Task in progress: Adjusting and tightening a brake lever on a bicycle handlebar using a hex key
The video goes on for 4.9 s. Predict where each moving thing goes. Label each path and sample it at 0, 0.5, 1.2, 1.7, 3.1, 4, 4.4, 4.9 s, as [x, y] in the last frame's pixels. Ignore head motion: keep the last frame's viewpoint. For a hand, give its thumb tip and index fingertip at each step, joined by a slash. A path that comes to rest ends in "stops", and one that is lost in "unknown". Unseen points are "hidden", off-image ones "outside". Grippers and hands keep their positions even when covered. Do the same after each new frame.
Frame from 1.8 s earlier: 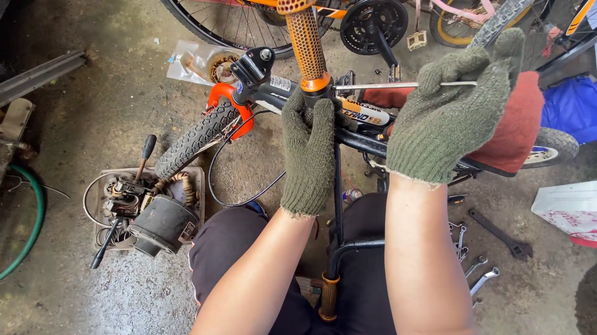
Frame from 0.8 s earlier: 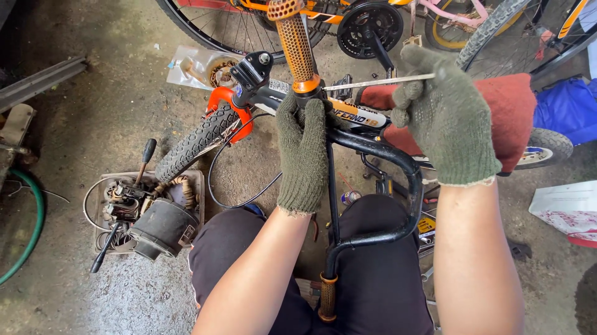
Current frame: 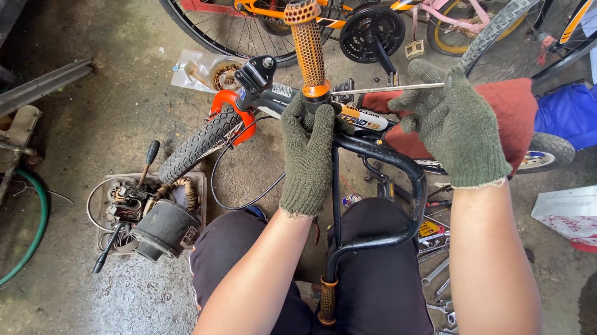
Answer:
silver L-shaped hex key: [390, 88] [377, 92] [366, 125] [360, 119] [381, 123] [373, 123] [379, 143] [368, 145]
black handlebar with orange grips and brake lever: [371, 150] [371, 150] [372, 153] [376, 155] [350, 147] [344, 149] [347, 146] [354, 147]
left hand: [326, 113]/[316, 93] [323, 112]/[312, 94] [328, 110]/[320, 95] [333, 104]/[316, 91] [321, 110]/[309, 95] [338, 110]/[316, 97] [341, 108]/[318, 92] [334, 119]/[323, 99]
right hand: [452, 77]/[415, 72] [438, 119]/[431, 118] [387, 131]/[374, 122] [375, 138]/[366, 131] [405, 166]/[392, 135] [368, 182]/[378, 145] [400, 170]/[382, 134] [373, 170]/[364, 146]

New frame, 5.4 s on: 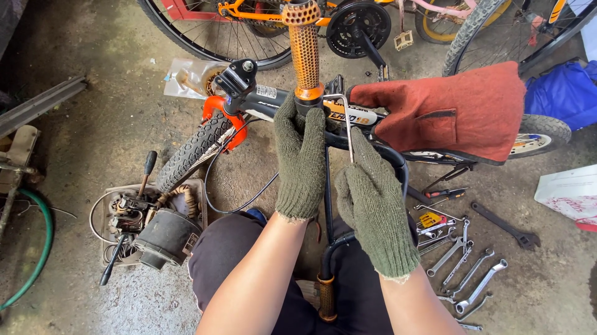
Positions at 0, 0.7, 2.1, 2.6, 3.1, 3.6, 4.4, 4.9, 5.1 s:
silver L-shaped hex key: [349, 130] [350, 127] [345, 101] [373, 155] [373, 152] [341, 105] [366, 156] [368, 164] [364, 167]
black handlebar with orange grips and brake lever: [340, 142] [337, 143] [341, 145] [350, 151] [357, 155] [363, 156] [357, 153] [365, 155] [367, 157]
left hand: [316, 116]/[305, 95] [320, 119]/[304, 100] [297, 106]/[309, 84] [300, 108]/[309, 90] [301, 116]/[310, 98] [302, 115]/[311, 99] [300, 115]/[305, 101] [296, 118]/[303, 109] [294, 119]/[297, 111]
right hand: [345, 176]/[344, 149] [354, 155]/[348, 130] [354, 118]/[342, 95] [356, 106]/[343, 91] [356, 107]/[346, 97] [356, 107]/[349, 89] [350, 107]/[341, 98] [345, 111]/[340, 114] [345, 116]/[338, 120]

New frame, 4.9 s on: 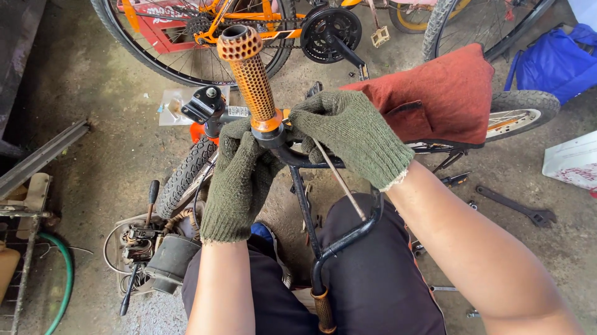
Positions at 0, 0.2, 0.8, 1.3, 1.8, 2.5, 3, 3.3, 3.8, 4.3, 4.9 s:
silver L-shaped hex key: [334, 170] [328, 174] [335, 173] [314, 98] [282, 129] [280, 131] [290, 74] [294, 117] [302, 160] [287, 78] [312, 160]
black handlebar with orange grips and brake lever: [325, 163] [328, 165] [325, 168] [337, 172] [330, 179] [325, 180] stops
left hand: [251, 138]/[259, 128] [249, 139]/[255, 130] [251, 141]/[259, 129] [241, 140]/[251, 117] [232, 146]/[245, 122] [239, 149]/[245, 127] [240, 150]/[249, 127] [240, 149]/[248, 129] [241, 147]/[251, 127] [243, 149]/[254, 125] [241, 150]/[254, 123]
right hand: [302, 123]/[300, 126] [301, 129]/[298, 132] [300, 127]/[294, 117] [328, 100]/[317, 89] [296, 136]/[295, 119] [296, 140]/[293, 125] [301, 132]/[288, 129] [305, 124]/[301, 110] [297, 145]/[295, 130] [299, 135]/[285, 121] [299, 135]/[294, 124]

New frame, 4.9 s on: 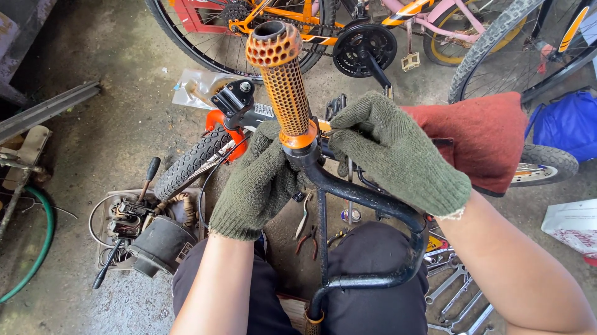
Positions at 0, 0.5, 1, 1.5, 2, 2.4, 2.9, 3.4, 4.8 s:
silver L-shaped hex key: [350, 170] [345, 173] [352, 85] [386, 149] [386, 145] [360, 124] [328, 129] [353, 171] [338, 133]
right hand: [342, 143]/[339, 131] [334, 148]/[334, 137] [342, 149]/[328, 137] [416, 103]/[419, 93] [386, 151]/[394, 129] [372, 136]/[357, 123] [374, 132]/[350, 131] [346, 149]/[332, 145] [356, 152]/[337, 142]

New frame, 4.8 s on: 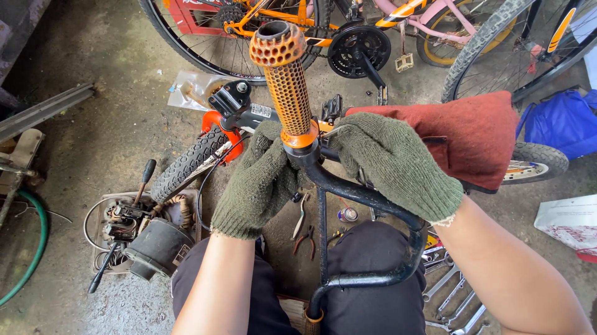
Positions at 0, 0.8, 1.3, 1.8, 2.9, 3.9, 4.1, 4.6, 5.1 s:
silver L-shaped hex key: [334, 131] [363, 72] [332, 134] [334, 129] [339, 59] [335, 130] [333, 127] [335, 132] [356, 119]
right hand: [352, 150]/[333, 141] [348, 131]/[333, 117] [344, 148]/[335, 132] [347, 157]/[334, 140] [357, 138]/[334, 112] [348, 149]/[337, 135] [347, 150]/[336, 133] [350, 150]/[337, 140] [355, 126]/[349, 113]

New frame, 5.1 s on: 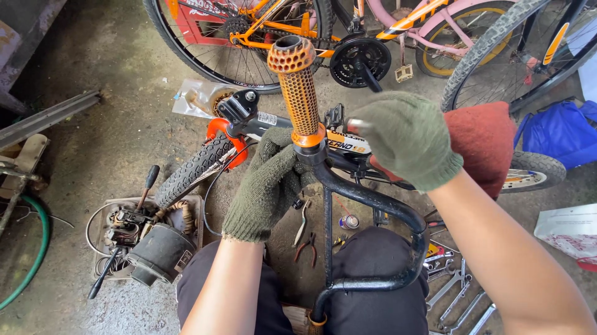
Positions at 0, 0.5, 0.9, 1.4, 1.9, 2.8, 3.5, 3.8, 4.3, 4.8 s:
silver L-shaped hex key: [358, 123] [341, 136] [339, 136] [361, 116] [341, 137] [344, 133] [344, 81] [355, 119] [340, 134] [336, 135]
right hand: [357, 129]/[351, 117] [350, 141]/[343, 144] [347, 138]/[343, 127] [361, 128]/[358, 109] [353, 138]/[347, 142] [358, 148]/[351, 133] [351, 136]/[334, 118] [355, 123]/[353, 109] [353, 153]/[341, 140] [350, 150]/[340, 132]

